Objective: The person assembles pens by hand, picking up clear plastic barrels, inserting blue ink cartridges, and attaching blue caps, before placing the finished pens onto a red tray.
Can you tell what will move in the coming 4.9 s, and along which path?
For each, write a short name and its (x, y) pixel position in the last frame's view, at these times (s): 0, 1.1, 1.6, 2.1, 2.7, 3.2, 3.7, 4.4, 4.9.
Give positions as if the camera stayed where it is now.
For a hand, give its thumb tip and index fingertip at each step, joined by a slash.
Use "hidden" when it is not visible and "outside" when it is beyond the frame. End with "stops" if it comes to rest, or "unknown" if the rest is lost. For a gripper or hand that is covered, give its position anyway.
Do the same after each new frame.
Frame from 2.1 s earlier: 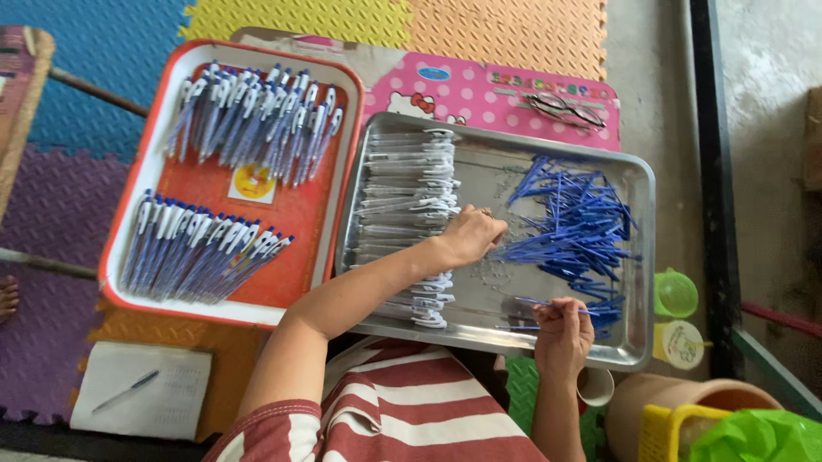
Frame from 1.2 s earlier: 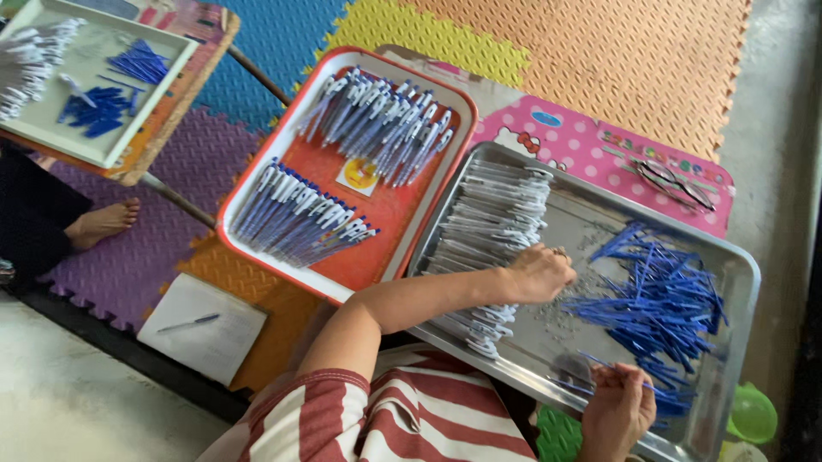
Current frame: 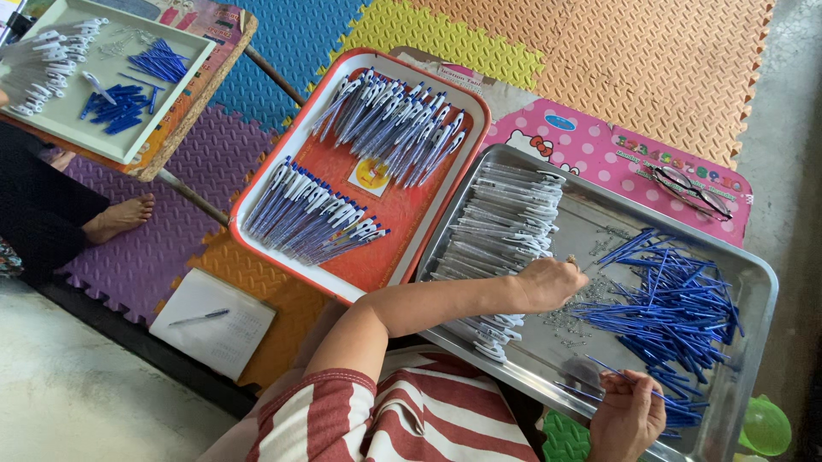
thin blue ink cartridge: (629, 381) (602, 328) (592, 333) (603, 327) (625, 322) (594, 297) (592, 336) (524, 311) (604, 357)
tiny metal spring: hidden hidden hidden hidden (580, 295) (545, 265) (515, 294) (494, 302) (534, 323)
left hand: (569, 284)/(569, 289) (563, 316)/(579, 304) (550, 314)/(563, 313) (564, 320)/(572, 321) (579, 303)/(590, 291) (543, 270)/(551, 248) (507, 298)/(513, 287) (518, 309)/(525, 293) (498, 237)/(503, 237)
right hand: (648, 379)/(629, 374) (574, 316)/(576, 321) (561, 316)/(566, 311) (573, 313)/(566, 308) (589, 302)/(589, 296) (585, 298)/(583, 285) (614, 344)/(592, 336) (531, 314)/(514, 307) (629, 370)/(616, 354)

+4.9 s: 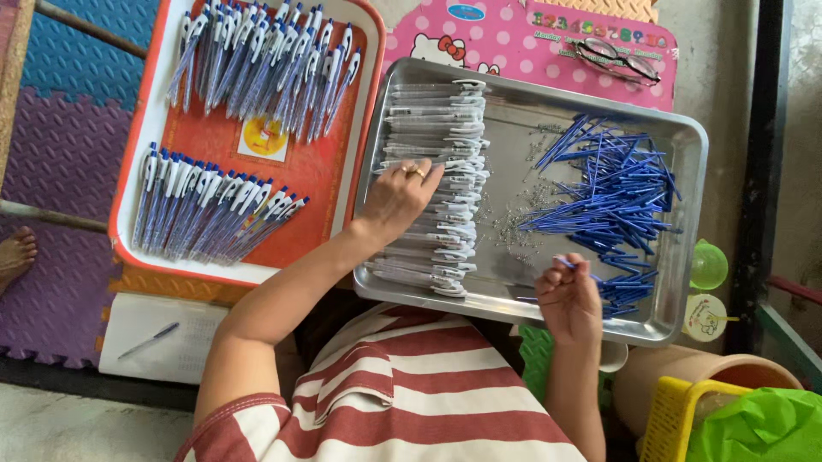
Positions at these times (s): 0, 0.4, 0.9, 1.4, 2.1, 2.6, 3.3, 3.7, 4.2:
thin blue ink cartridge: (563, 262) (547, 264) (552, 250) (547, 249) (536, 274) (530, 268) (505, 260) hidden hidden
clear pen barrel with white clip: hidden hidden hidden hidden (425, 205) (426, 213) (430, 263) (441, 270) (421, 256)
tiny metal spring: (489, 255) (519, 257) (516, 242) (509, 239) (487, 248) (484, 243) hidden hidden hidden
left hand: (432, 173)/(437, 172) (429, 159)/(433, 166) (436, 190)/(441, 177) (421, 194)/(426, 195) (419, 209)/(418, 181) (419, 215)/(412, 191) (448, 282)/(465, 268) (441, 272)/(459, 269) (424, 264)/(441, 252)
right hand: (587, 267)/(573, 256) (553, 263)/(537, 251) (559, 247)/(538, 235) (552, 247)/(532, 236) (532, 270)/(513, 261) (519, 260)/(503, 252) (481, 264)/(467, 259) (451, 257)/(445, 238) (571, 263)/(566, 251)

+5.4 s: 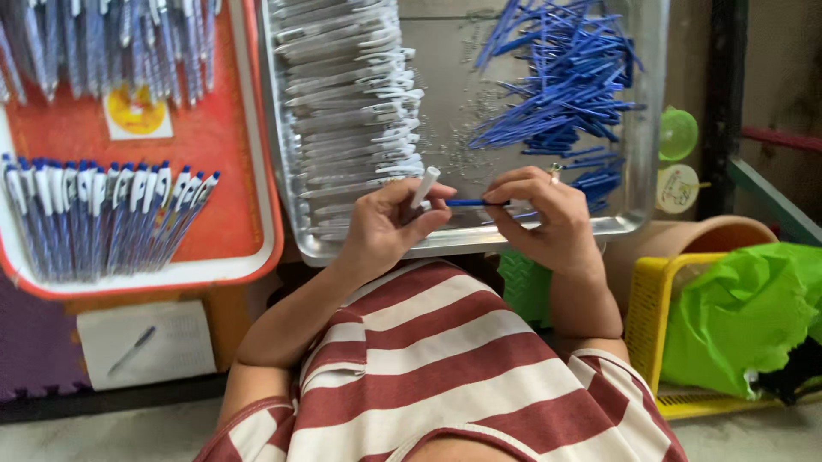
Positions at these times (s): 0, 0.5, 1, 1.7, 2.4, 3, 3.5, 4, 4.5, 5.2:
clear pen barrel with white clip: (421, 193) (408, 214) (413, 221) (410, 207) (416, 226) (423, 235) (428, 228) (216, 146) hidden hidden
blue pen plunger cap: (473, 203) (494, 179) (464, 187) (453, 202) (444, 214) (457, 213) (455, 205) hidden hidden hidden
left hand: (448, 219)/(445, 194) (423, 236)/(441, 218) (421, 230)/(439, 214) (425, 226)/(431, 236) (416, 230)/(417, 229) (432, 242)/(445, 243) (437, 241)/(449, 232) (193, 101)/(225, 121) (46, 1)/outside (474, 78)/(471, 86)
right hand: (485, 206)/(487, 200) (532, 172)/(514, 164) (481, 176)/(474, 168) (431, 208)/(402, 157) (449, 223)/(396, 228) (466, 202)/(435, 242) (417, 244)/(413, 222) (500, 212)/(510, 181) (511, 209)/(512, 190) (498, 208)/(498, 191)

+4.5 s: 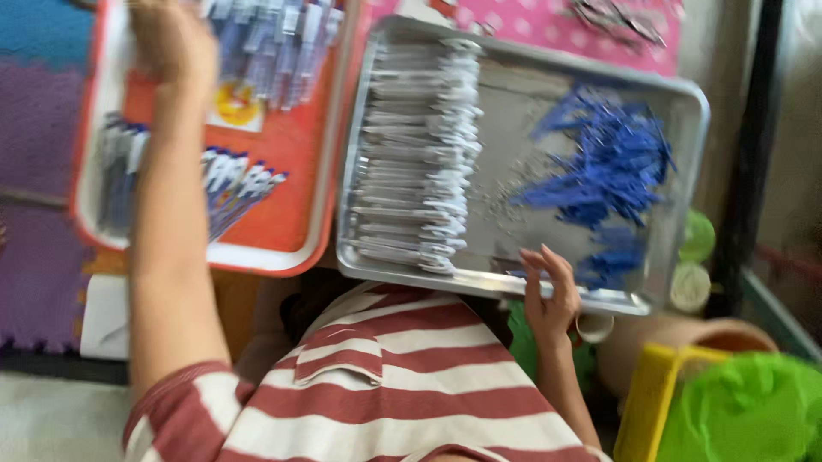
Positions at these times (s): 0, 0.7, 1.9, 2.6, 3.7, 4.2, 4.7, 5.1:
blue pen plunger cap: hidden hidden (633, 209) (535, 243) (522, 243) stops
thin blue ink cartridge: hidden hidden hidden hidden (538, 243) (502, 265) (452, 245) (561, 229)
tiny metal spring: hidden hidden (444, 217) (421, 228) (424, 239) (428, 253) (447, 243) (458, 237)
left hand: (186, 12)/(176, 6) (521, 149)/(517, 155) (445, 225)/(443, 209) (421, 232)/(421, 226) (425, 242)/(423, 236) (428, 259)/(424, 244) (442, 256)/(450, 237) (417, 210)/(432, 192)
right hand: (536, 269)/(541, 252) (523, 266)/(528, 250) (659, 217)/(662, 206) (546, 247)/(532, 233) (553, 273)/(549, 252) (551, 274)/(528, 267) (484, 235)/(470, 233) (584, 225)/(572, 217)

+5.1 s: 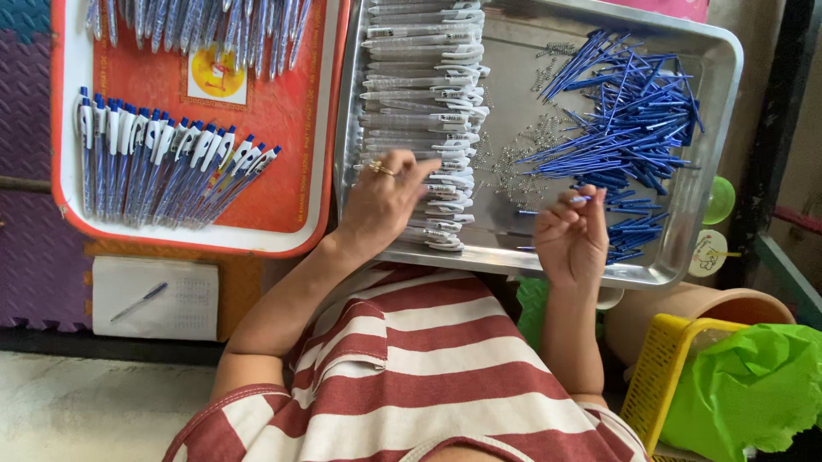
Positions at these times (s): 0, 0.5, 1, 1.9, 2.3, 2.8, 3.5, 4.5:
blue pen plunger cap: (532, 213) hidden hidden (544, 215) (521, 230) (465, 245) (506, 214) hidden
thin blue ink cartridge: (578, 200) (519, 208) (513, 210) hidden hidden hidden hidden hidden
clear pen barrel with white clip: hidden hidden (421, 205) (395, 204) (438, 218) (439, 227) (449, 238) (452, 237)
left hand: (423, 184)/(439, 164) (421, 194)/(424, 190) (428, 206)/(428, 205) (404, 214)/(394, 188) (453, 236)/(448, 201) (463, 237)/(460, 225) (459, 249)/(466, 243) (461, 248)/(468, 241)
right hand: (603, 196)/(591, 187) (557, 208)/(538, 199) (541, 211)/(524, 205) (554, 209)/(551, 202) (528, 235)/(527, 226) (482, 238)/(478, 229) (515, 213)/(520, 202) (479, 206)/(474, 211)

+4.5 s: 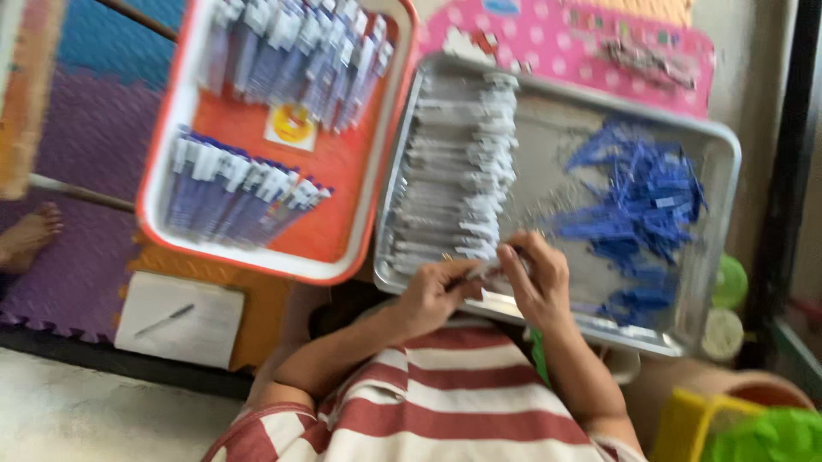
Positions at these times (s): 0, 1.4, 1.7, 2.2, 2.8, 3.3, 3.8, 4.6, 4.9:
blue pen plunger cap: hidden (521, 262) (524, 269) (518, 242) (524, 259) (528, 269) (504, 259) (526, 253) (519, 250)
clear pen barrel with white clip: (478, 273) (489, 274) (488, 278) (483, 259) (488, 272) (491, 280) (473, 275) (493, 265) (482, 263)
left hand: (485, 285)/(492, 279) (488, 290)/(500, 285) (483, 292)/(496, 276) (482, 276)/(492, 250) (477, 288)/(495, 264) (480, 296)/(502, 283) (470, 288)/(487, 277) (480, 287)/(494, 266) (476, 280)/(488, 260)
right hand: (505, 247)/(500, 252) (535, 271)/(527, 253) (536, 272)/(537, 267) (498, 267)/(528, 229) (531, 260)/(517, 254) (541, 265)/(526, 260) (508, 273)/(501, 248) (538, 249)/(536, 240) (520, 256)/(514, 240)

